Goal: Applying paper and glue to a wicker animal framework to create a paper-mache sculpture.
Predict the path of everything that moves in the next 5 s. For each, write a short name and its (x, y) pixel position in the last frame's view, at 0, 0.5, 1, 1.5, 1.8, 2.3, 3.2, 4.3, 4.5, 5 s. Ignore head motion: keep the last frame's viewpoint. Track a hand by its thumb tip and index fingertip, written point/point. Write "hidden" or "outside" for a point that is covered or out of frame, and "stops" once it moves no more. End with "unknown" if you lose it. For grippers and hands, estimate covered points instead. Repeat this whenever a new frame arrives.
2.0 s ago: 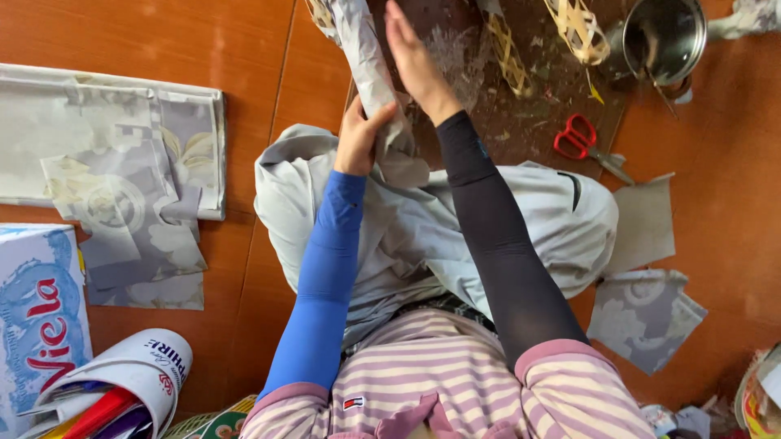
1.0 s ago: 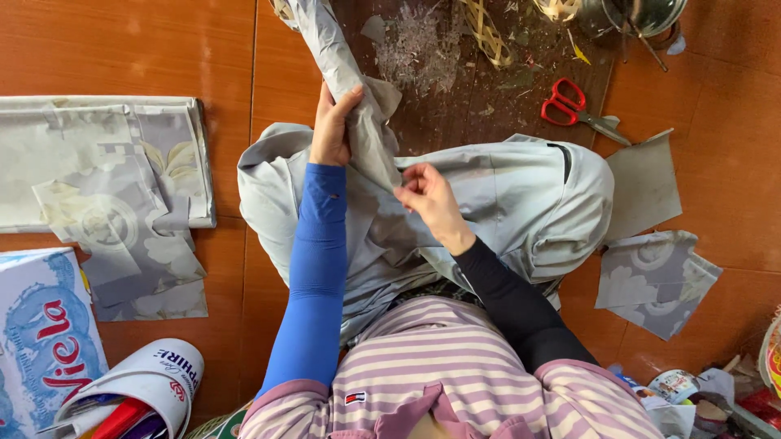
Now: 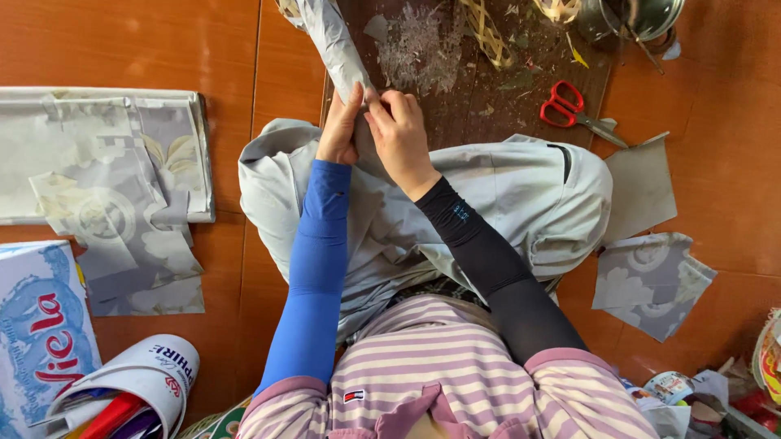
paper-covered wicker animal framework: (338, 51) (341, 63) (340, 63) (336, 46) (327, 32) (321, 20) (318, 48) (317, 34) (318, 36) (322, 41)
wooden glue brush: (639, 43) (639, 43) (639, 43) (639, 43) (639, 43) (639, 43) (448, 132) outside (632, 29) (625, 38)
left hand: (358, 85)/(361, 75) (367, 85)/(364, 84) (363, 84)/(361, 80) (364, 86)/(369, 84) (347, 80)/(370, 81) (321, 78)/(358, 74) (311, 87)/(337, 76) (318, 78)/(342, 66) (331, 79)/(336, 67) (333, 81)/(324, 63)
right hand: (366, 115)/(365, 91) (384, 168)/(385, 155) (392, 156)/(392, 150) (381, 92)/(374, 84) (378, 89)/(372, 81) (549, 33)/(552, 27) (515, 165)/(502, 155) (643, 74)/(645, 54) (647, 57)/(648, 45) (440, 78)/(429, 72)

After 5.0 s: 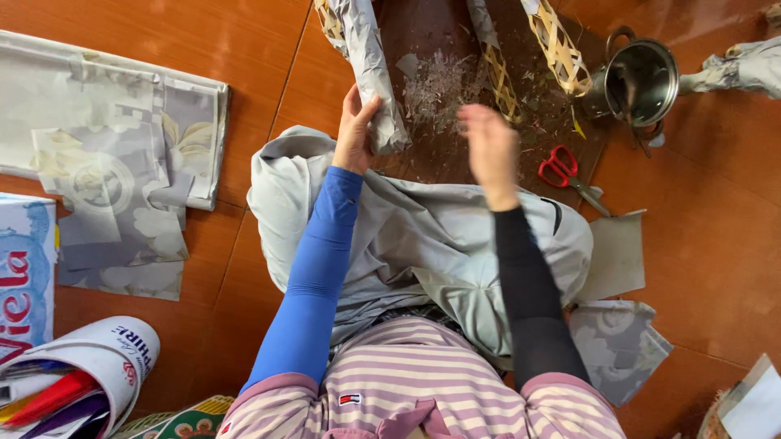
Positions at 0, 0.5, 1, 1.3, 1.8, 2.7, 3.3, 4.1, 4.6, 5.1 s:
paper-covered wicker animal framework: (367, 61) (354, 41) (354, 49) (355, 45) (363, 54) (452, 12) outside (505, 79) (518, 105) (523, 105)
left hand: (373, 97)/(365, 80) (341, 90)/(376, 89) (337, 92)/(363, 84) (330, 84)/(343, 68) (287, 83)/(288, 69) (403, 99)/(408, 74) outside (393, 119)/(384, 93) (389, 125)/(381, 105) (391, 125)/(382, 102)
right hand: (475, 113)/(464, 107) (364, 93)/(380, 74) (360, 92)/(379, 68) (351, 93)/(374, 61) (424, 88)/(422, 84) (445, 247)/(445, 159) (489, 251)/(530, 177) (483, 147)/(494, 147) (527, 135)/(554, 127) (524, 143)/(529, 143)

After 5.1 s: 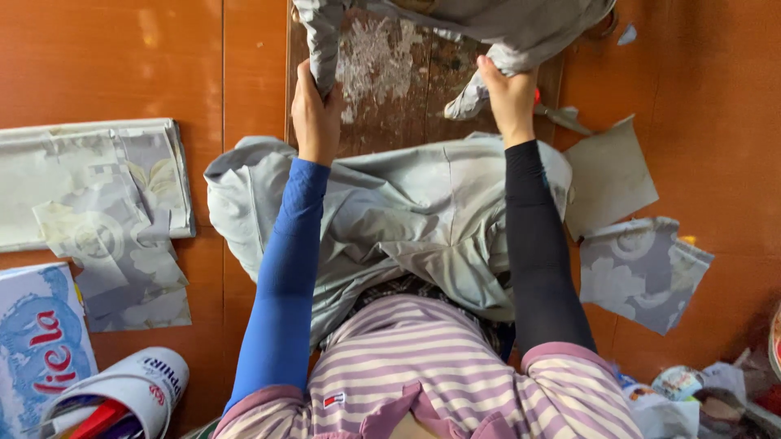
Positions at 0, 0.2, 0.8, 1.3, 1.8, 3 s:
paper-covered wicker animal framework: (470, 18) (467, 18) outside outside (480, 27) outside
left hand: (337, 83)/(318, 61) (336, 81)/(315, 59) (334, 109)/(308, 81) (344, 109)/(331, 105) (324, 121)/(311, 115) outside
right hand: (482, 59)/(490, 59) (481, 50)/(491, 52) (461, 96)/(503, 52) (457, 85)/(471, 72) (453, 93)/(467, 78) (362, 114)/(364, 86)

